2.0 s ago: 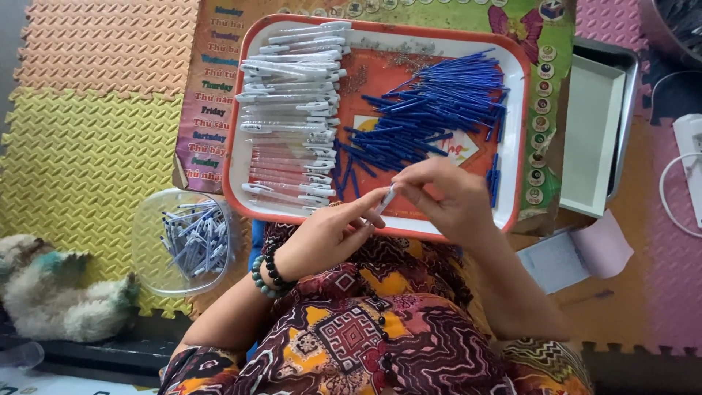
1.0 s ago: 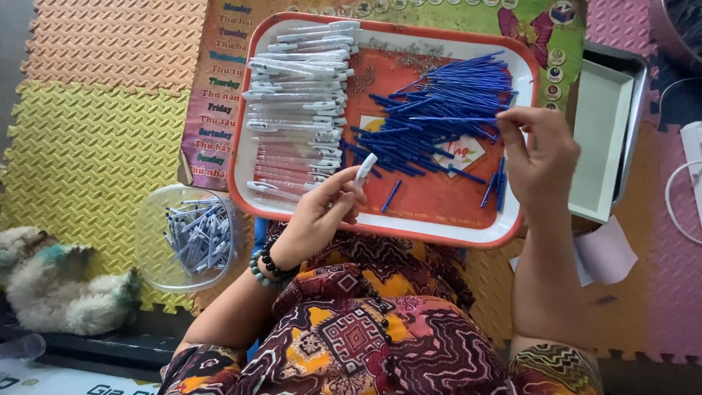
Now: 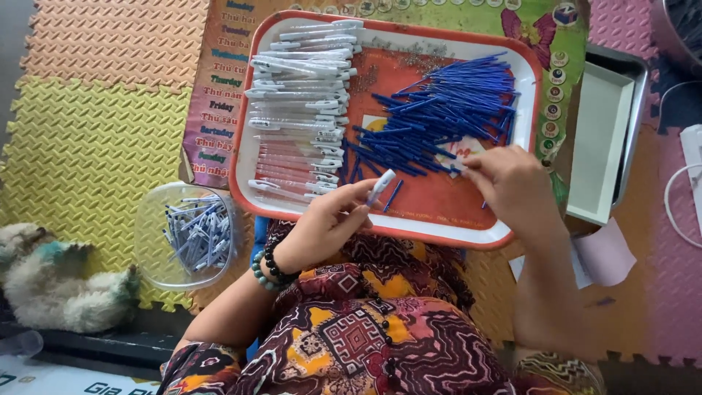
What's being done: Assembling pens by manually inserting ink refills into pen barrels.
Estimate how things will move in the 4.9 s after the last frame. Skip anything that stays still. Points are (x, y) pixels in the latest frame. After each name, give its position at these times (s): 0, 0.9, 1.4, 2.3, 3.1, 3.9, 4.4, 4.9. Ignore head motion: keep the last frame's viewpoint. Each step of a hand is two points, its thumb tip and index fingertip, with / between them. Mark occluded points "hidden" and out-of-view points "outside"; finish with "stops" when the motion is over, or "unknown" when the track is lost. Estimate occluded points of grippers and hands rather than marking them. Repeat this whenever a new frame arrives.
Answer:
white and clear pen barrel: (371, 199) (372, 202) (373, 204) (374, 201) (179, 176) hidden hidden hidden
left hand: (365, 209)/(381, 177) (362, 209)/(382, 188) (364, 209)/(383, 187) (367, 206)/(382, 185) (188, 194)/(189, 180) (262, 150)/(263, 142) (289, 136)/(298, 123) (330, 159)/(315, 146)
right hand: (463, 171)/(464, 164) (417, 175)/(415, 168) (420, 169)/(422, 161) (411, 173)/(407, 175) (442, 158)/(439, 138) (392, 72)/(377, 73) (403, 95)/(396, 83) (393, 178)/(404, 168)

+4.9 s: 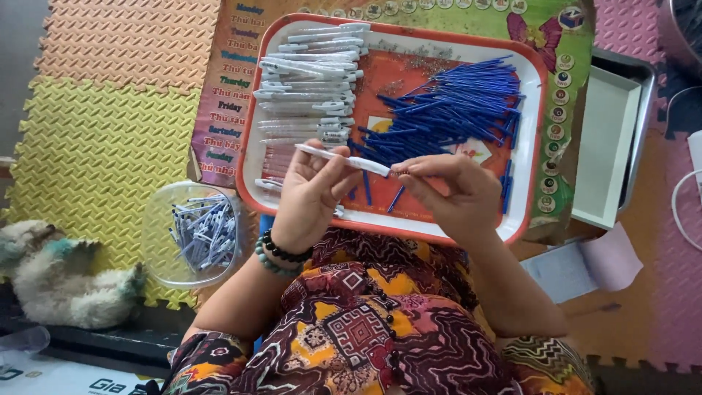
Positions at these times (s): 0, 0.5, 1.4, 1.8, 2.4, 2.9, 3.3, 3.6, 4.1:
white and clear pen barrel: (342, 159) (351, 164) (407, 179) (395, 187) (352, 169) (358, 178) (365, 179) (366, 180) (370, 186)
short blue pen plunger: (396, 197) (396, 197) (396, 197) (396, 197) (395, 200) (420, 193) stops
left hand: (336, 159)/(321, 147) (340, 164)/(332, 158) (372, 212)/(382, 177) (376, 203)/(389, 183) (353, 186)/(355, 155) (361, 189)/(363, 166) (367, 192)/(373, 171) (365, 193)/(371, 168) (367, 200)/(372, 172)
right hand: (398, 178)/(408, 169) (403, 169)/(410, 162) (438, 160)/(452, 142) (430, 160)/(425, 150) (405, 191)/(405, 194) (497, 137)/(500, 131) (487, 140)/(492, 134) (487, 142)/(492, 140) (465, 156)/(462, 152)

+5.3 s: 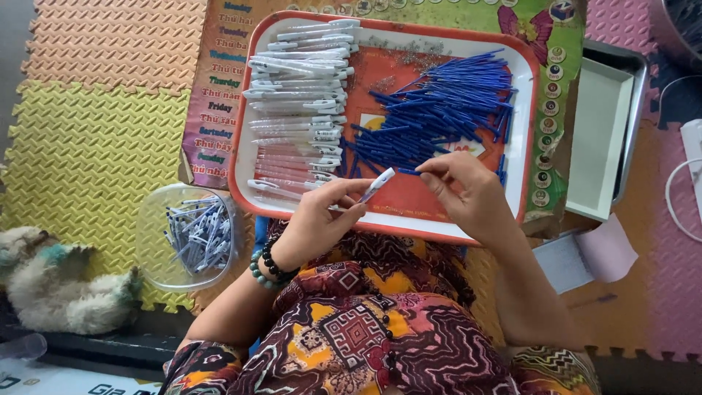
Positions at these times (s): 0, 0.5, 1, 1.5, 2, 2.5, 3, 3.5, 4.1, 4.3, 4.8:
white and clear pen barrel: (366, 196) (370, 201) (374, 205) (375, 205) (374, 209) (376, 205) (378, 215) (376, 212) (203, 187) (159, 203) hidden
left hand: (361, 206)/(371, 179) (365, 209)/(377, 187) (370, 214)/(381, 185) (368, 217)/(377, 187) (373, 221)/(380, 189) (375, 217)/(382, 188) (373, 228)/(382, 200) (376, 222)/(384, 196) (214, 211)/(219, 184) (169, 214)/(167, 207) (146, 172)/(134, 159)
right hand: (422, 176)/(419, 172) (417, 167)/(419, 156) (420, 158)/(419, 149) (405, 171)/(406, 166) (402, 169)/(404, 168) (399, 166)/(406, 171) (399, 176)/(412, 183) (395, 169)/(416, 182) (414, 134)/(412, 132) (402, 84)/(394, 78) (401, 83)/(404, 79)

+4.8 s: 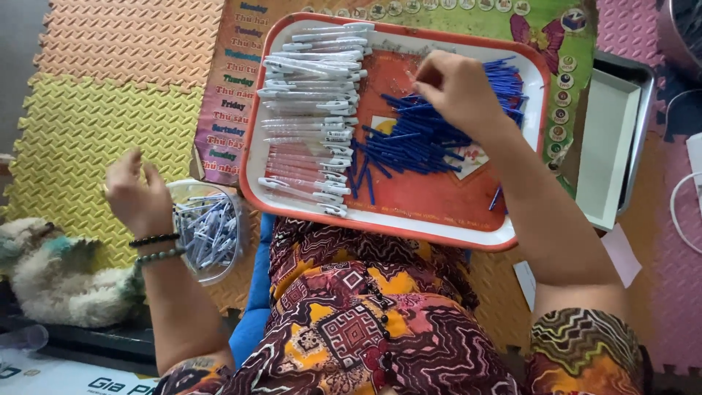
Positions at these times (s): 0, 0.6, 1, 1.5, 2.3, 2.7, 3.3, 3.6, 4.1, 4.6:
white and clear pen barrel: hidden hidden (343, 145) (379, 176) (378, 190) (376, 190) (377, 197) (378, 205) (352, 199) (346, 195)
blue ink refill: hidden hidden hidden hidden hidden hidden (435, 162) (421, 172) hidden hidden
left hand: (158, 168)/(146, 154) (317, 141)/(319, 135) (339, 150)/(343, 133) (380, 180)/(383, 165) (374, 198)/(378, 168) (375, 198)/(383, 172) (376, 203)/(386, 179) (374, 210)/(389, 190) (352, 204)/(339, 147) (347, 199)/(335, 141)
right hand: (413, 88)/(416, 84) (423, 86)/(422, 76) (417, 94)/(423, 88) (398, 151)/(407, 140) (485, 137)/(487, 129) (500, 135)/(501, 133) (477, 148)/(471, 145) (440, 155)/(435, 156) (396, 189)/(398, 175) (442, 163)/(443, 158)

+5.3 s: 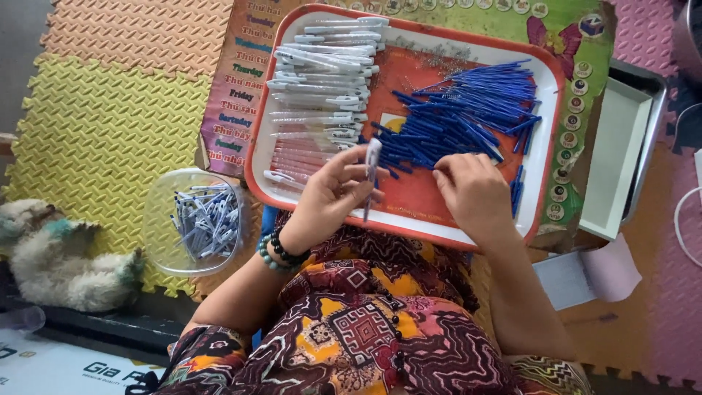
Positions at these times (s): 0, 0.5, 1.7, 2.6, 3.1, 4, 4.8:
white and clear pen barrel: (370, 180) (373, 191) (380, 198) (179, 182) hidden hidden hidden
left hand: (370, 184)/(370, 144) (376, 193)/(389, 170) (379, 204)/(389, 185) (183, 188)/(182, 182) (173, 166)/(167, 157) (384, 208)/(390, 197) (367, 198)/(375, 179)
right hand: (437, 174)/(438, 169) (442, 172)/(436, 167) (420, 181)/(421, 180) (437, 173)/(438, 168) (400, 212)/(409, 207) (427, 180)/(432, 177) (457, 145)/(456, 140)

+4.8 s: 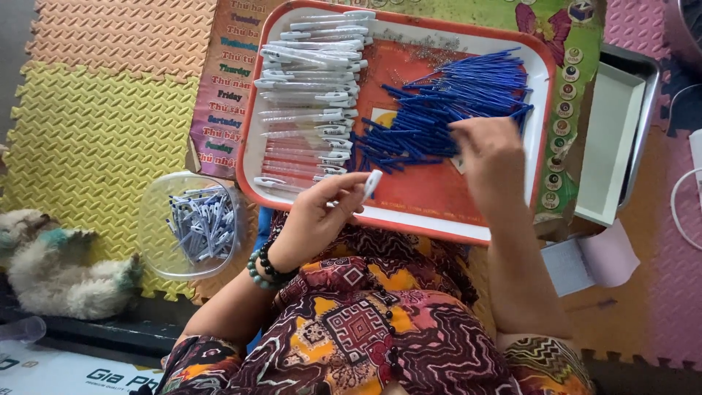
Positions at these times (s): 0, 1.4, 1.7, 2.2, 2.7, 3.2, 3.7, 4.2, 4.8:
blue ink refill: hidden (419, 168) (399, 180) hidden hidden hidden hidden hidden hidden
left hand: (358, 195)/(366, 175) (364, 199)/(375, 180) (369, 203)/(381, 182) (360, 203)/(363, 155) (369, 201)/(381, 178) (366, 203)/(379, 184) (367, 202)/(379, 184) (368, 198)/(381, 180) (367, 195)/(379, 178)
right hand: (448, 137)/(447, 132) (465, 149)/(448, 149) (418, 168)/(401, 167) (422, 171)/(422, 166) (406, 178)/(402, 172) (406, 179)/(405, 176) (399, 188)/(401, 173) (422, 176)/(423, 164) (419, 173)/(417, 165)

